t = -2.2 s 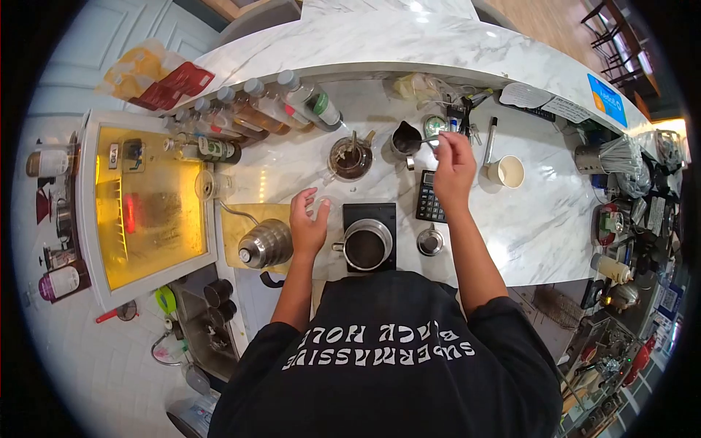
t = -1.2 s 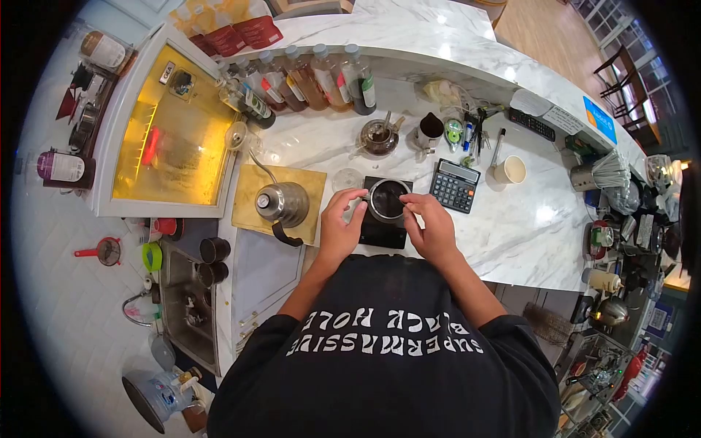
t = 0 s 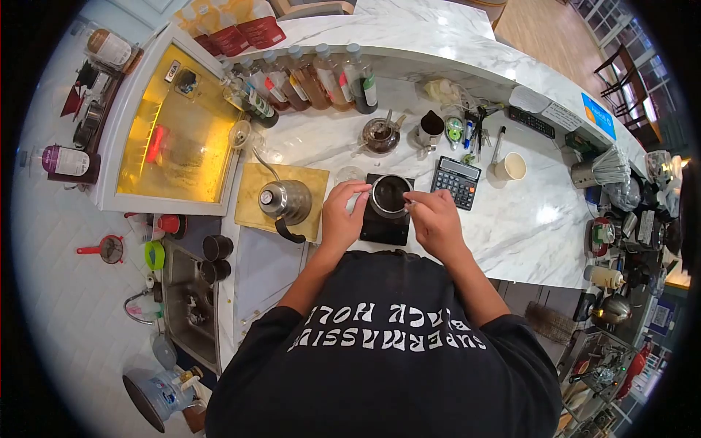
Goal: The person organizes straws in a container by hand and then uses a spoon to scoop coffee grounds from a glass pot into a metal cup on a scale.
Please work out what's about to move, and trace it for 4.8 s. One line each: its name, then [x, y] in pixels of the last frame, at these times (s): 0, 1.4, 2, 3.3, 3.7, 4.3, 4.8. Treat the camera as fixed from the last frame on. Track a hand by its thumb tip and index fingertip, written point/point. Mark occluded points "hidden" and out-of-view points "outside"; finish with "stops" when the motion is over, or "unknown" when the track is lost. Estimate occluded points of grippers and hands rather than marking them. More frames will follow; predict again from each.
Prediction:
right hand: [411, 208]/[411, 209] [419, 214]/[419, 213] [412, 207]/[418, 212] [413, 212]/[415, 213] [411, 212]/[413, 213] [408, 219]/[409, 219] [404, 217]/[406, 224]

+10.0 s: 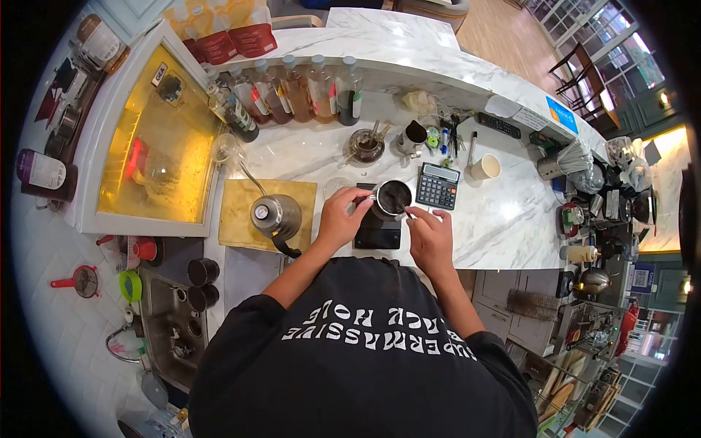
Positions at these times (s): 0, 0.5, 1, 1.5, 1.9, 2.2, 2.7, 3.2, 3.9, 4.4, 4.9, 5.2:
right hand: [412, 220]/[412, 223] [414, 217]/[415, 221] [416, 219]/[413, 219] [418, 215]/[423, 223] [418, 215]/[420, 218] [414, 216]/[415, 216] [418, 215]/[417, 213] [423, 209]/[421, 204] [420, 208]/[418, 203] stops

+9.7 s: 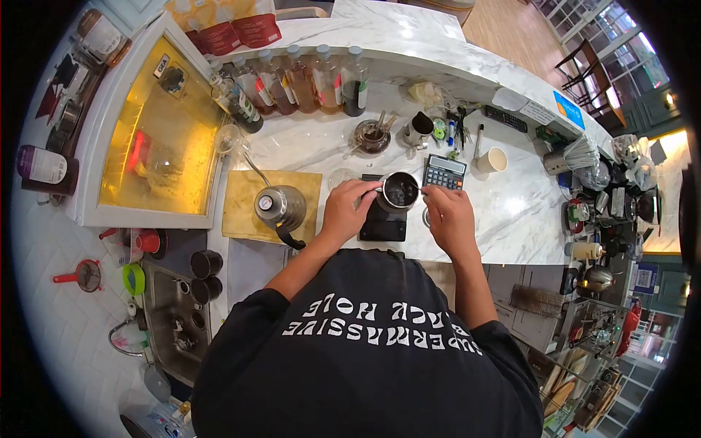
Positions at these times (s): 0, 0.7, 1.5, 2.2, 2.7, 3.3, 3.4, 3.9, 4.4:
dark metal stirring spoon: [418, 191] [410, 191] [416, 189] [413, 193] [424, 194] [451, 134] [444, 126] [426, 119] [427, 115]
left hand: [373, 191]/[378, 180] [375, 191]/[380, 181] [375, 191]/[379, 180] [374, 191]/[380, 181] [370, 196]/[364, 169] [358, 196]/[346, 170] [358, 193]/[346, 169] [358, 162]/[349, 146] [359, 149]/[350, 150]
right hand: [427, 198]/[423, 192] [422, 197]/[418, 192] [426, 199]/[423, 194] [427, 204]/[427, 204] [438, 203]/[441, 206] [475, 141]/[478, 145] [465, 130]/[468, 134] [429, 120]/[433, 119] [431, 126]/[440, 119]

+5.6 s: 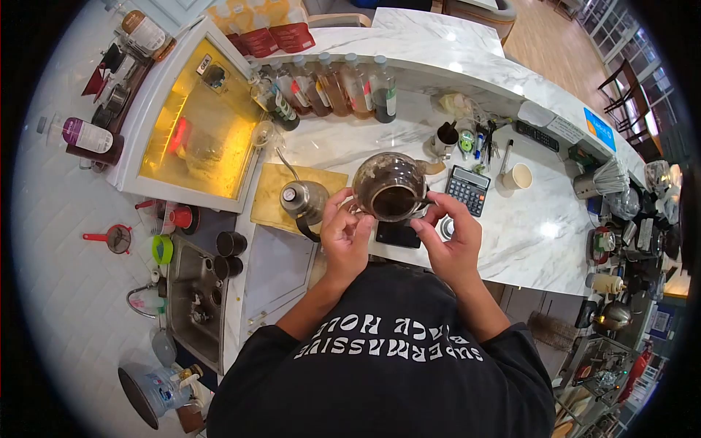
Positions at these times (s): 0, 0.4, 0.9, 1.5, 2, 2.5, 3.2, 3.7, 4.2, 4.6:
round glass coffee pot: [389, 187] [408, 209] [416, 215] [418, 204] [423, 193] [422, 188] [421, 184] [416, 181] [416, 177] [408, 172]
slim steel spoon: [421, 200] [425, 230] [433, 243] [436, 237] [444, 224] [444, 217] [441, 214] [442, 209] [444, 202] [442, 190]
left hand: [370, 213]/[361, 225] [386, 236]/[377, 242] [389, 245]/[376, 245] [392, 241]/[370, 233] [401, 228]/[377, 224] [402, 222]/[378, 220] [400, 217]/[377, 215] [398, 213]/[375, 212] [399, 205]/[381, 206] [393, 194]/[378, 200]
right hand: [414, 222]/[429, 191] [433, 246]/[437, 235] [437, 261]/[443, 252] [436, 261]/[444, 253] [447, 246]/[455, 236] [450, 237]/[457, 226] [445, 235]/[452, 223] [452, 222]/[456, 215] [456, 199]/[445, 193] [459, 187]/[448, 181]

